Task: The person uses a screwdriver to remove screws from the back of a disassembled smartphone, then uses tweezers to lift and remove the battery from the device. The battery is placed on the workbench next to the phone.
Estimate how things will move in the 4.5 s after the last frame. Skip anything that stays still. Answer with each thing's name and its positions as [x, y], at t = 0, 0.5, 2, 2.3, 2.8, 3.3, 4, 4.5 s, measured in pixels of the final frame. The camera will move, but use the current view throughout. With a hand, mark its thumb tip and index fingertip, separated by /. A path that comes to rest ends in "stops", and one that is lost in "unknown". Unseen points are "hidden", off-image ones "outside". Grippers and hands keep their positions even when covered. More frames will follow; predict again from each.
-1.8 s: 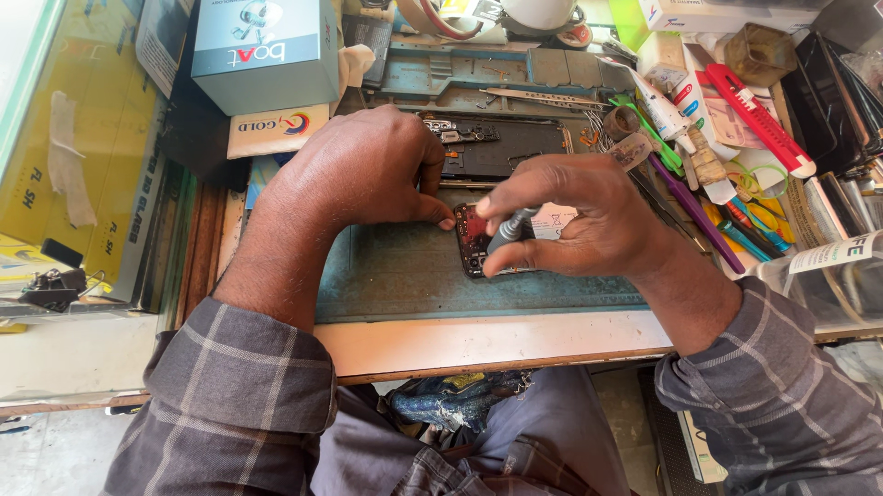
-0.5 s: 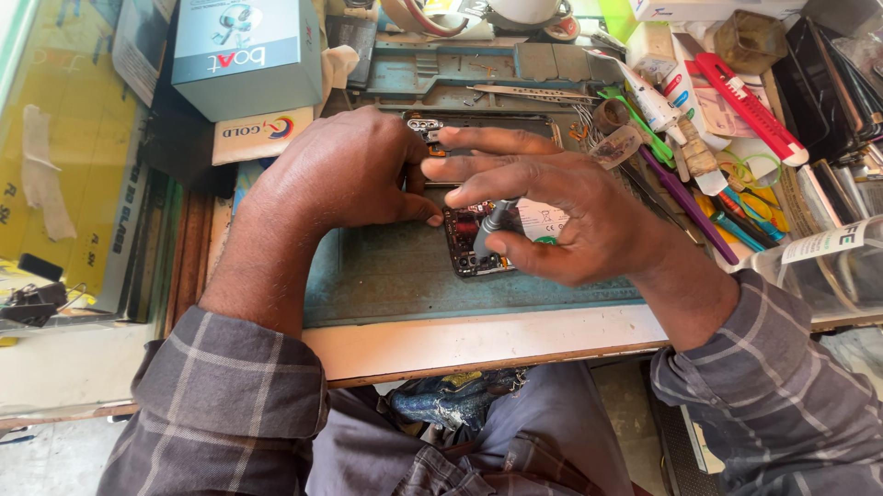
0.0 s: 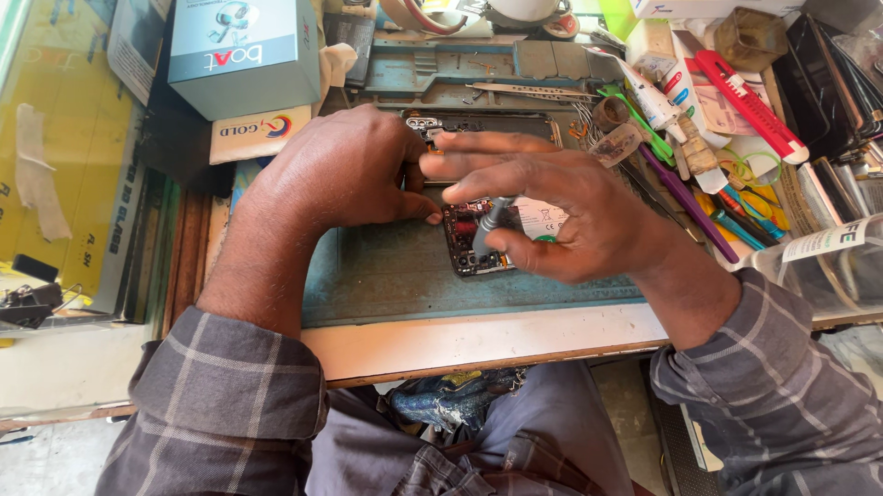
grey precision screwdriver: [490, 227] [490, 226] [589, 75] [577, 77] [476, 226] [475, 227] [479, 231] [472, 247]
right hand: [498, 237]/[463, 196] [505, 238]/[470, 195] [570, 78]/[582, 64] [545, 97]/[565, 51] [469, 257]/[459, 199] [463, 269]/[452, 202] [458, 275]/[467, 209] [466, 280]/[446, 235]

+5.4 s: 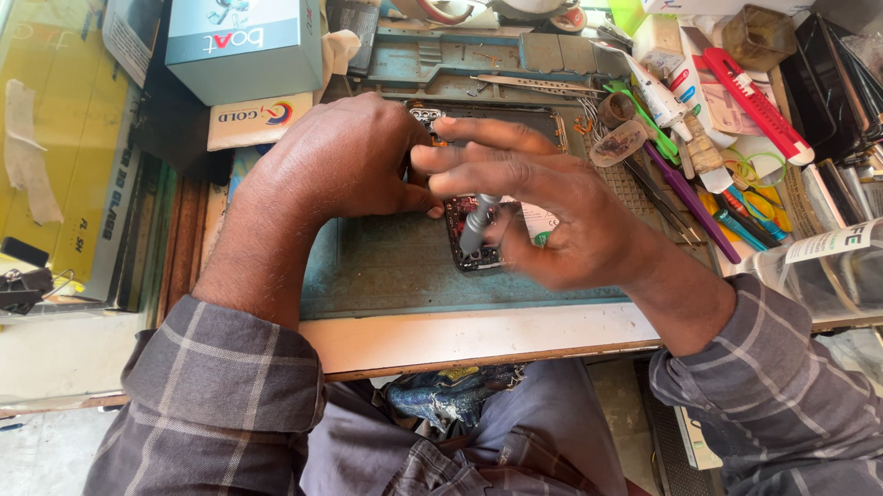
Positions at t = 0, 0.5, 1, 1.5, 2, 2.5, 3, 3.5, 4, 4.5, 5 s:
grey precision screwdriver: [476, 226] [477, 224] [475, 223] [478, 209] [598, 60] [592, 69] [570, 78] [523, 149] [494, 145] [487, 150] [479, 156]
left hand: [428, 202]/[414, 166] [427, 210]/[416, 164] [426, 207]/[412, 165] [421, 199]/[408, 176] [428, 207]/[410, 180] [428, 208]/[410, 179] [428, 211]/[416, 184] [426, 215]/[430, 193] stops
right hand: [505, 216]/[439, 182] [509, 210]/[441, 176] [500, 209]/[438, 173] [479, 239]/[448, 136] [583, 62]/[605, 34] [579, 62]/[596, 37] [560, 101]/[553, 106] [513, 165]/[499, 154] [474, 169]/[487, 73] [470, 172]/[461, 96] [458, 172]/[441, 96]

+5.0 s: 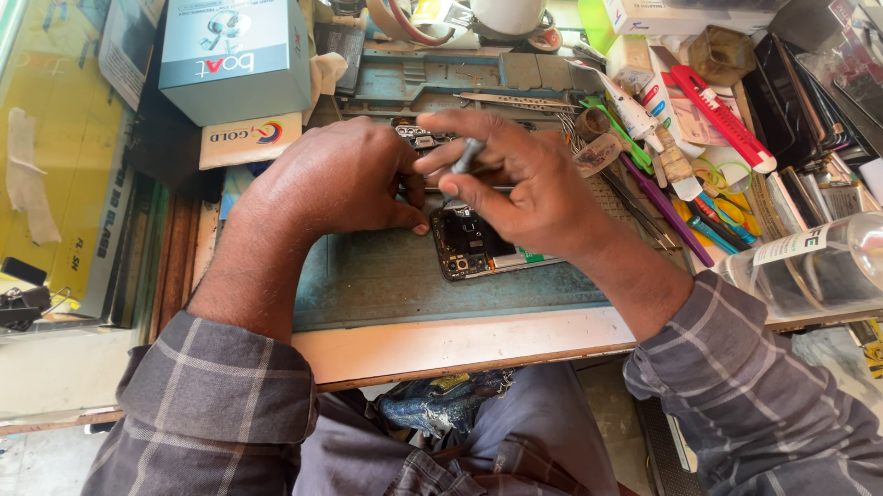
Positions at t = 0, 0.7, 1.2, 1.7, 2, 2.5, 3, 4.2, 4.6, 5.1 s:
grey precision screwdriver: [459, 171] [453, 162] [457, 161] [456, 163] [456, 164] [458, 164] [456, 166] [557, 82] [564, 79] [467, 166]
right hand: [440, 186]/[422, 116] [456, 179]/[423, 106] [465, 175]/[431, 112] [473, 177]/[430, 110] [497, 169]/[425, 106] [500, 167]/[429, 110] [499, 170]/[426, 114] [542, 73]/[558, 54] [550, 71]/[564, 57] [446, 200]/[452, 115]

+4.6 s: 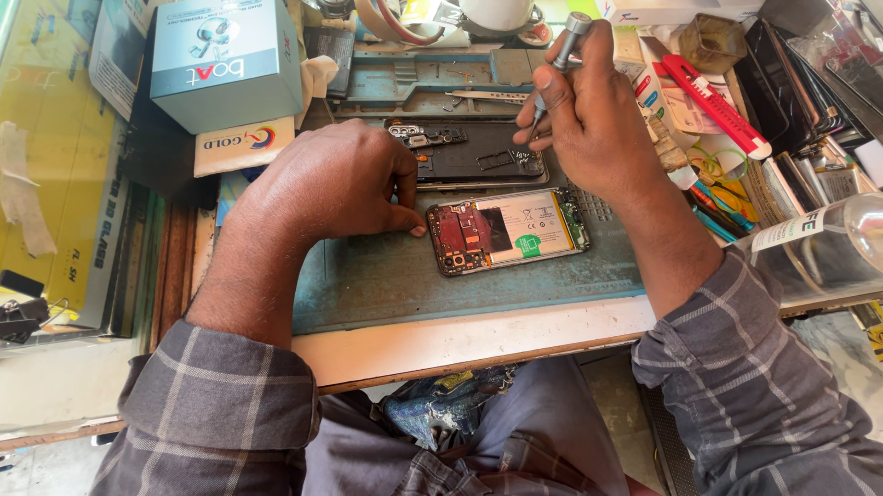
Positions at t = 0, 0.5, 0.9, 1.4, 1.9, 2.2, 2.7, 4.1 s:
grey precision screwdriver: [555, 74] [459, 165] [451, 175] [453, 181] [449, 174] stops
right hand: [540, 67]/[555, 52] [441, 199]/[443, 114] [436, 208]/[438, 136] [427, 217]/[437, 152] [435, 203]/[416, 137] [461, 188]/[416, 124] [468, 183]/[424, 124] [468, 191]/[427, 124]

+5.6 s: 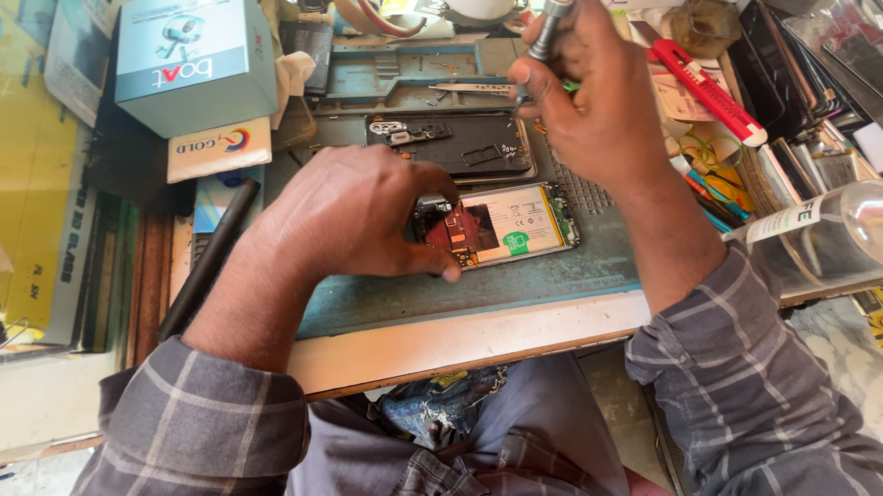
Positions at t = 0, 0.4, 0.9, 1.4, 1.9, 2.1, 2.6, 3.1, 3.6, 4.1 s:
grey precision screwdriver: [538, 52] [544, 68] [546, 69] [581, 57] [618, 65] [601, 72] [584, 74] [531, 87] [492, 148] [500, 158]
black motherboard cover plate: [453, 231] [458, 230] [458, 228] [442, 147] [418, 132] [422, 138] stops
left hand: [448, 277]/[439, 200] [444, 281]/[437, 208] [449, 277]/[440, 186] [433, 199]/[412, 119] [413, 173]/[392, 104] [419, 174]/[400, 107] [414, 168]/[409, 127] [409, 171]/[405, 140] stops
right hand: [515, 63]/[533, 20] [516, 67]/[536, 36] [508, 71]/[523, 31] [532, 48]/[542, 23] [535, 63]/[546, 25] [523, 60]/[536, 38] [513, 73]/[534, 40] [515, 97]/[510, 94] [473, 147]/[489, 144] [476, 166]/[492, 158]

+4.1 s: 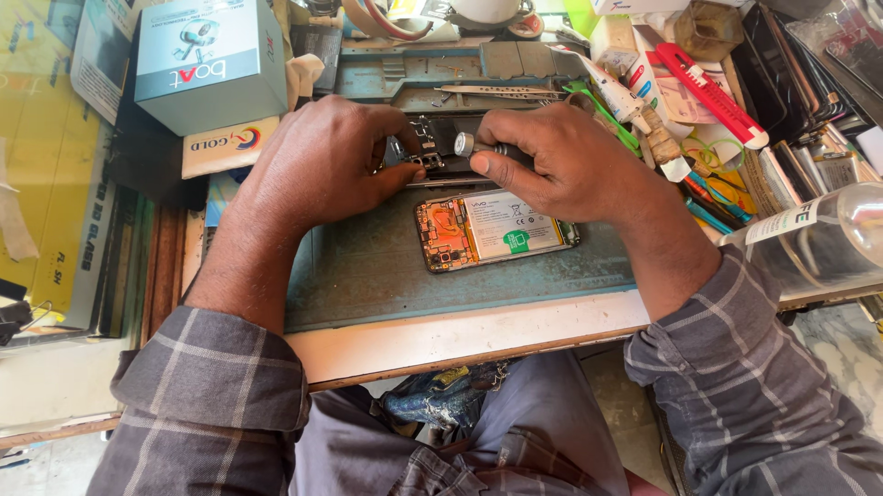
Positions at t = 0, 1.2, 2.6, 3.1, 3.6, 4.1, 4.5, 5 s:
grey precision screwdriver: [486, 147] [573, 106] [533, 161] stops
left hand: [407, 172]/[405, 145] [422, 187]/[426, 146] [420, 185]/[414, 152] [420, 185]/[409, 160] [416, 207]/[402, 172] stops
right hand: [475, 164]/[492, 157] [555, 118]/[561, 115] [562, 134]/[581, 120] [566, 112]/[564, 100] [467, 219]/[473, 201] [465, 228]/[470, 207] [463, 230]/[472, 209] [473, 219]/[473, 203]

